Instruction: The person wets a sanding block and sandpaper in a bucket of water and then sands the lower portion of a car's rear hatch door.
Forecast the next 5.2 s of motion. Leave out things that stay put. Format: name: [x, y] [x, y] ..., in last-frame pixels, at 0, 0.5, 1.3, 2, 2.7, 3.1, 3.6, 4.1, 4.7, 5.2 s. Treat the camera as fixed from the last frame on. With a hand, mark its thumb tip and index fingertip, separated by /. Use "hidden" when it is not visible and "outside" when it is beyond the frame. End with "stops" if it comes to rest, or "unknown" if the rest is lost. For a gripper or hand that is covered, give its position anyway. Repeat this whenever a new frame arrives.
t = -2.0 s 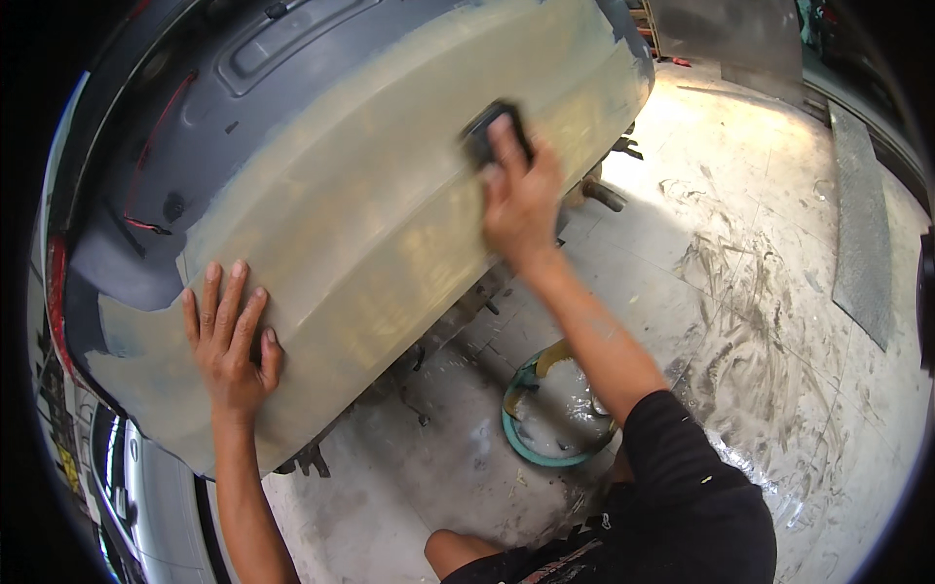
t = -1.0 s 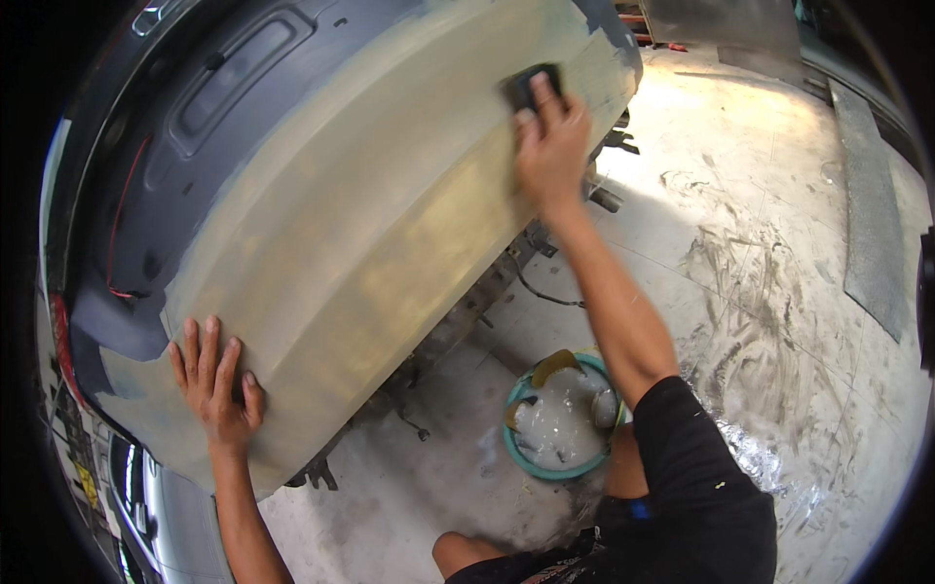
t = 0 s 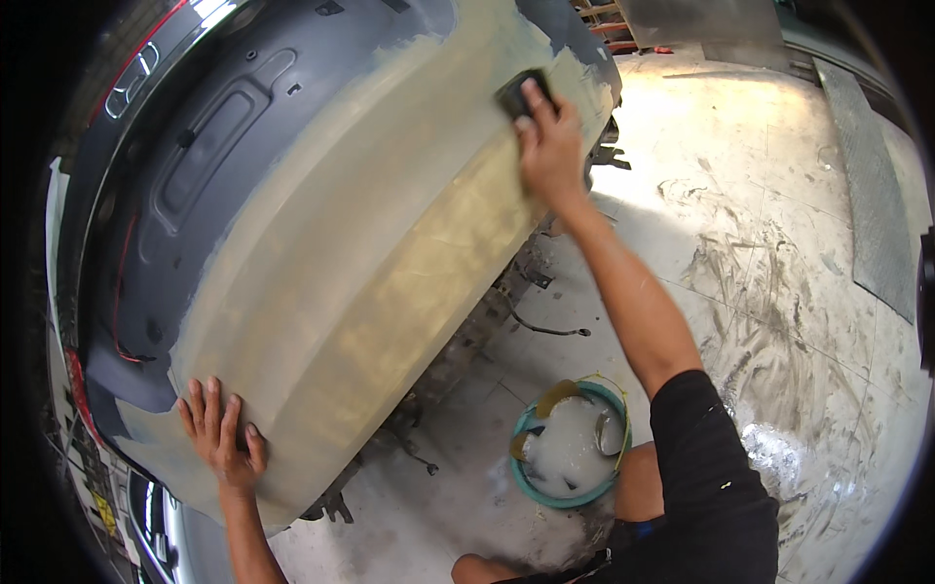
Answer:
black sanding block wrapped with sandpaper: [526, 98] [555, 81] [523, 130] [372, 323] [391, 267] [445, 222] [508, 179] [457, 238] [512, 158] [526, 115]
right hand: [508, 143]/[513, 101] [541, 104]/[549, 71] [499, 167]/[511, 123] [398, 314]/[373, 289] [398, 300]/[390, 252] [440, 257]/[444, 209] [497, 203]/[511, 161] [449, 271]/[448, 230] [502, 186]/[508, 147] [516, 140]/[524, 101]

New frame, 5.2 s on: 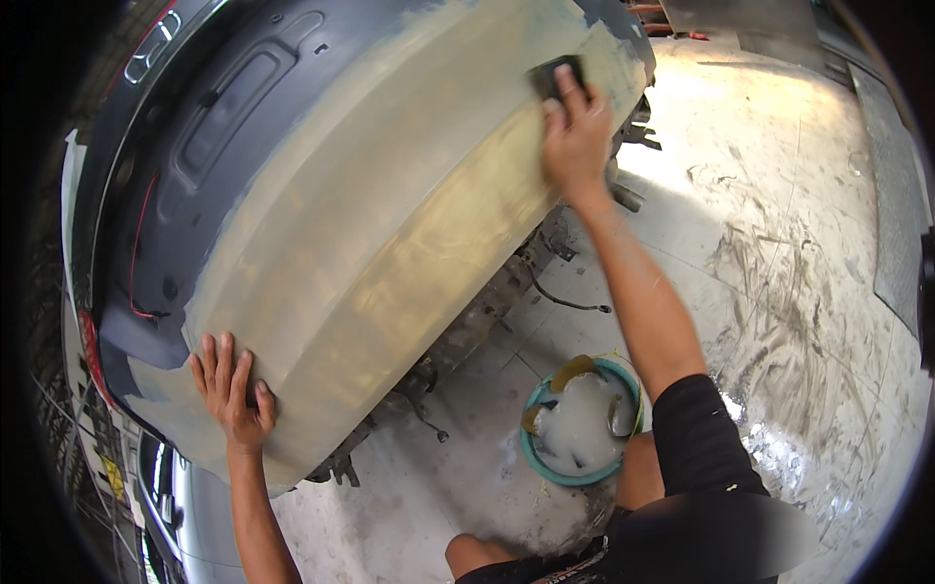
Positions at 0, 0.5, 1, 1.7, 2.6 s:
black sanding block wrapped with sandpaper: [558, 82] [459, 377] [573, 449] [615, 443] [445, 253]
left hand: [250, 382]/[244, 349] [276, 371]/[258, 336] [531, 277]/[536, 220] [548, 372]/[554, 387] [398, 499]/[397, 480]
right hand: [547, 106]/[557, 68] [456, 399]/[451, 369] [559, 416]/[559, 428] [601, 407]/[609, 421] [436, 274]/[445, 232]

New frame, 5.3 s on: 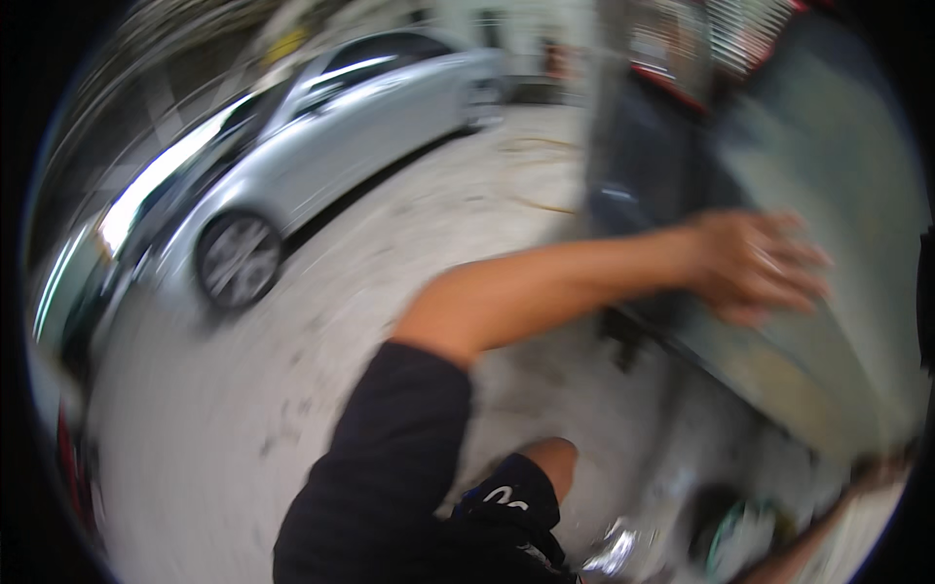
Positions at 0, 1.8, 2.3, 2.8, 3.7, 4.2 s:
black sanding block wrapped with sandpaper: hidden hidden hidden hidden [903, 413] [881, 400]
left hand: [762, 306]/[797, 301] [778, 306]/[806, 302] [784, 304]/[814, 302] [786, 320]/[819, 317] [719, 267]/[753, 259] [713, 263]/[749, 254]

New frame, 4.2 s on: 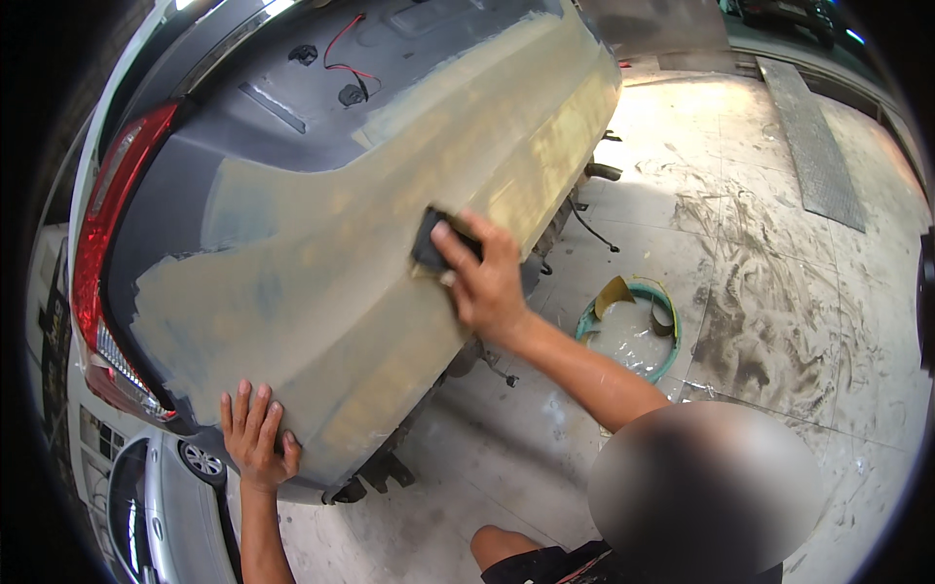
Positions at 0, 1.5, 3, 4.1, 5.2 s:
black sanding block wrapped with sandpaper: [446, 242] [434, 272] [450, 271] [492, 208] [638, 346]
right hand: [467, 242]/[460, 199] [448, 288]/[440, 251] [456, 288]/[458, 254] [500, 221]/[509, 178] [618, 346]/[621, 340]

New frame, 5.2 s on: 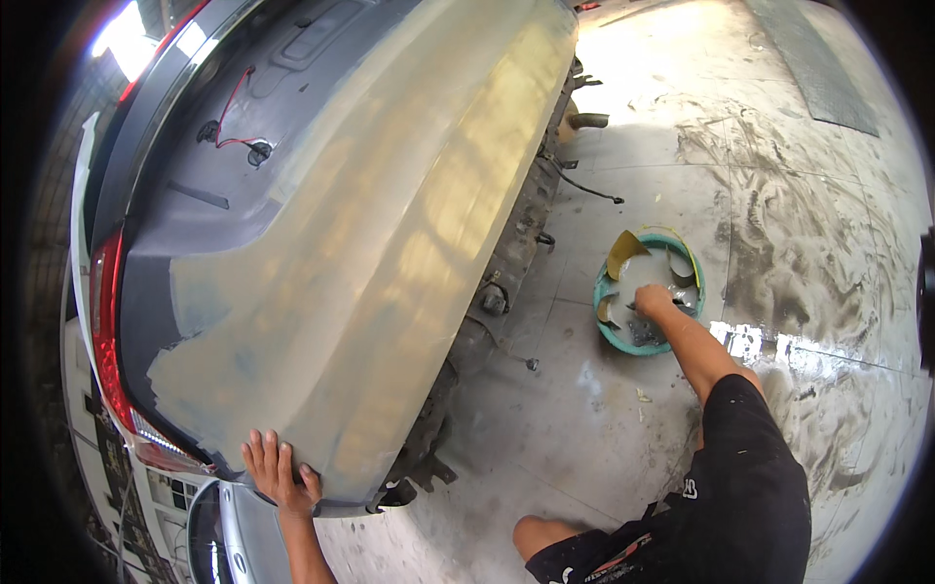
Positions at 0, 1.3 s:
black sanding block wrapped with sandpaper: [657, 304] [355, 430]
right hand: [636, 309]/[640, 301] [370, 416]/[347, 408]

